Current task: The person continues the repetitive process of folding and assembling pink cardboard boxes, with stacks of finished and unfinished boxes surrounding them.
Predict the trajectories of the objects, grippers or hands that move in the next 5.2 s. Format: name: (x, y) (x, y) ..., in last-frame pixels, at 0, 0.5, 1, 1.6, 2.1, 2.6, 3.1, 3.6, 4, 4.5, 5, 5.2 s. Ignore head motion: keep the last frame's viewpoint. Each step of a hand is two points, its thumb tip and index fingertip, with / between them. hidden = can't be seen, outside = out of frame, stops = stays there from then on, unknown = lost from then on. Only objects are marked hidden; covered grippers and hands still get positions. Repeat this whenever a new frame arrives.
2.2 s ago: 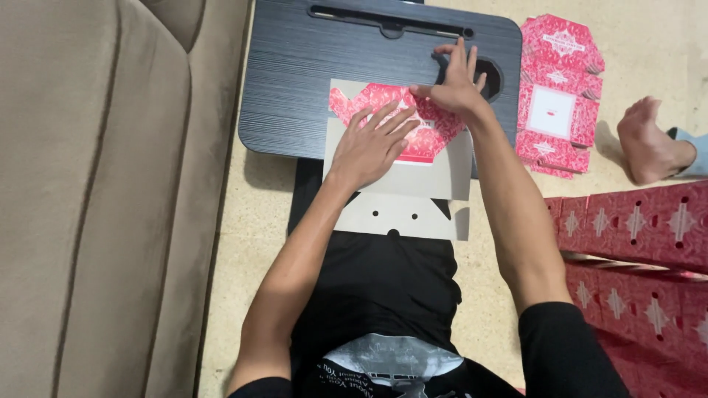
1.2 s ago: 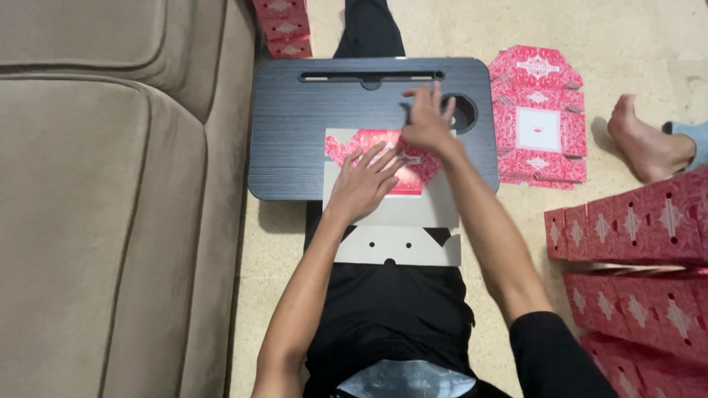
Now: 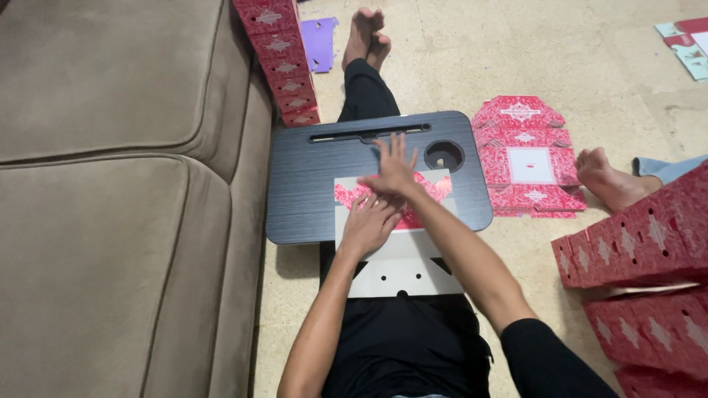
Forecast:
pink and white cardboard box blank: (397, 226) (395, 225) (396, 225) (394, 221) (398, 213) (399, 208) (395, 209) stops
left hand: (401, 214)/(401, 209) (399, 215)/(395, 218) (400, 210)/(405, 197) (408, 225)/(406, 197) (385, 139)/(389, 123) (418, 213)/(412, 191) (416, 216)/(415, 197) (411, 212)/(411, 184) (412, 209)/(412, 185) (389, 185)/(396, 174) (390, 191)/(404, 182) (390, 190)/(403, 181)
right hand: (359, 182)/(374, 142) (353, 175)/(365, 143) (392, 175)/(410, 141) (443, 203)/(446, 188) (431, 229)/(430, 205) (431, 228)/(447, 190) (434, 201)/(445, 178) (428, 185)/(442, 161) (412, 187)/(422, 157) (396, 195)/(393, 184) (406, 170)/(423, 146) (407, 170)/(422, 146)

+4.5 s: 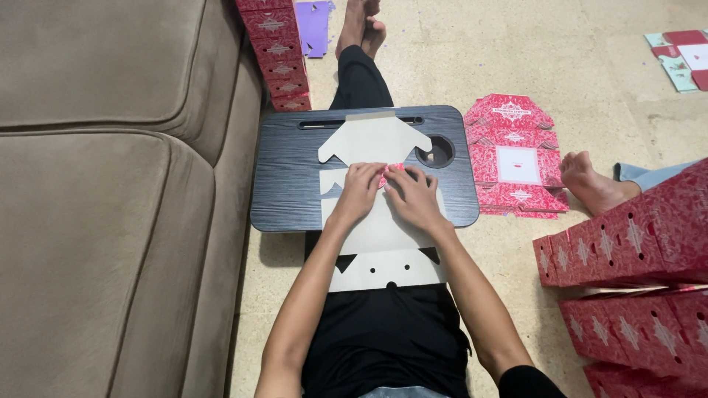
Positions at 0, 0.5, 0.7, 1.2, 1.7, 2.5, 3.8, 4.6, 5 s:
right hand: (386, 186)/(384, 175) (398, 161)/(415, 138) (398, 161)/(415, 138) (400, 163)/(411, 143) (400, 168)/(410, 140) (395, 181)/(412, 136) (396, 165)/(416, 138) (399, 177)/(414, 133) (401, 173)/(414, 133)

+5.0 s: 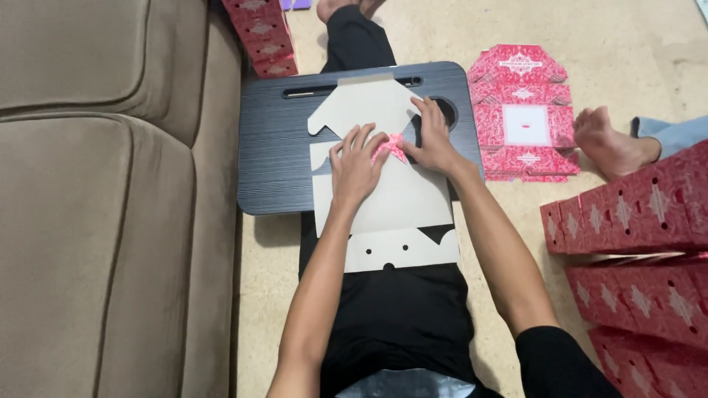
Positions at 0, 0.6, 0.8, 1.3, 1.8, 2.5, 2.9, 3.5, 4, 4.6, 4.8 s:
pink and white cardboard box blank: (379, 172) (382, 170) (378, 168) (368, 166) (367, 173) (375, 170) (370, 166) (366, 173) (350, 159) (360, 160) (359, 155)
left hand: (387, 153)/(387, 143) (383, 146)/(390, 138) (348, 140)/(352, 124) (329, 172)/(299, 153) (352, 161)/(345, 138) (349, 152)/(351, 147) (350, 166)/(349, 145) (348, 168)/(345, 143) (328, 149)/(302, 127) (357, 160)/(347, 133) (362, 173)/(352, 146)
right hand: (398, 147)/(410, 101) (387, 165)/(399, 117) (384, 161)/(398, 116) (401, 134)/(405, 96) (377, 160)/(386, 141) (384, 162)/(371, 153) (382, 165)/(370, 150) (378, 165)/(364, 150) (399, 181)/(397, 165) (398, 200)/(406, 177) (402, 194)/(405, 171)

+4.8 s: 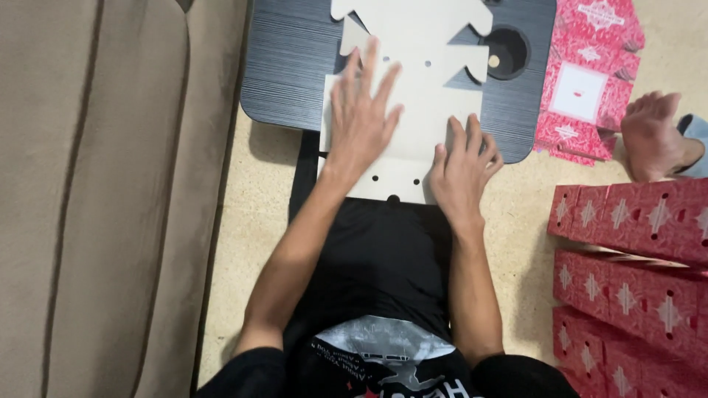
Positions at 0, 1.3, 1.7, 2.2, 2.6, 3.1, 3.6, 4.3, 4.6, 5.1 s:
pink and white cardboard box blank: (404, 88) (408, 79) (410, 78) (401, 78) (409, 78) (414, 72) (421, 73) (428, 73) (434, 86) (435, 86)
left hand: (401, 113)/(401, 75) (408, 123)/(423, 101) (410, 126)/(422, 97) (411, 126)/(418, 95) (430, 110)/(429, 77) (429, 99)/(436, 62) (436, 101)/(442, 63) (428, 92)/(445, 62) (422, 81)/(431, 49) (440, 105)/(445, 75)
right hand: (440, 150)/(451, 123) (453, 78)/(495, 49) (438, 78)/(497, 38) (440, 107)/(485, 47) (441, 66)/(492, 33) (444, 76)/(488, 35) (437, 143)/(477, 73) (425, 161)/(454, 125) (387, 175)/(381, 168) (433, 125)/(442, 116)

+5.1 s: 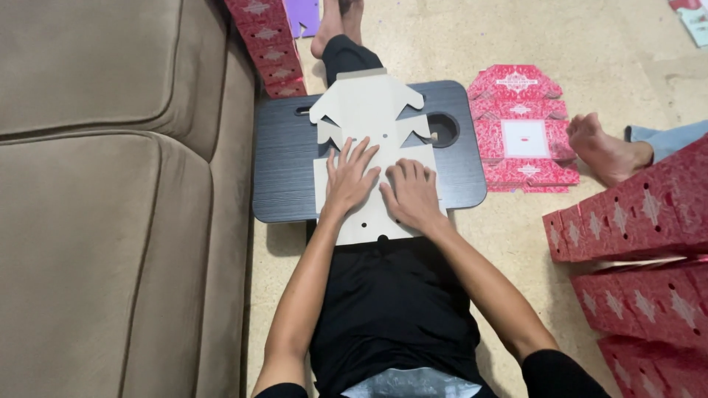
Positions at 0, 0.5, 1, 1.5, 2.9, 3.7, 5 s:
pink and white cardboard box blank: (373, 156) (371, 158) (363, 165) (354, 181) (367, 164) (373, 166) (373, 168)
left hand: (378, 168)/(378, 147) (347, 170)/(345, 162) (333, 198)/(321, 178) (303, 174)/(312, 163) (357, 192)/(355, 182) (360, 200)/(360, 184) (365, 206)/(363, 185)
right hand: (380, 183)/(388, 176) (374, 182)/(388, 176) (368, 183)/(383, 177) (366, 183)/(379, 178) (365, 192)/(367, 173) stops

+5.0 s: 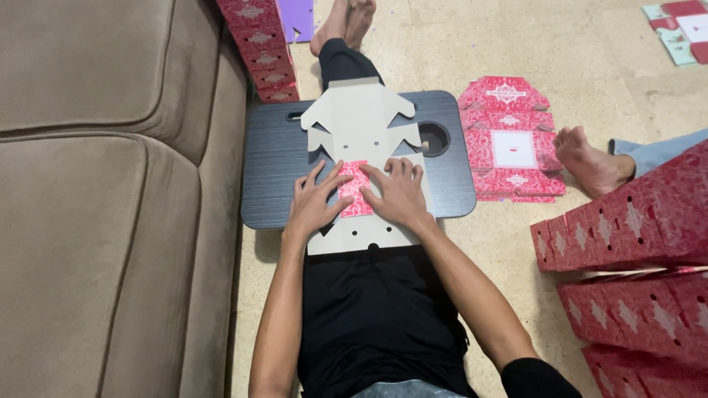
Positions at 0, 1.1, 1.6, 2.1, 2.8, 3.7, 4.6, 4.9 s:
left hand: (356, 200)/(354, 179) (351, 197)/(351, 179) (356, 216)/(352, 179) (354, 262)/(360, 233) (345, 222)/(343, 199) (353, 219)/(348, 190) (347, 217)/(352, 195) (348, 216)/(353, 195)
right hand: (360, 188)/(363, 169) (359, 190)/(361, 170) (368, 180)/(369, 163) (364, 189)/(369, 167) (375, 215)/(360, 196) (359, 210)/(363, 182) (361, 222)/(374, 171) (373, 216)/(384, 166)

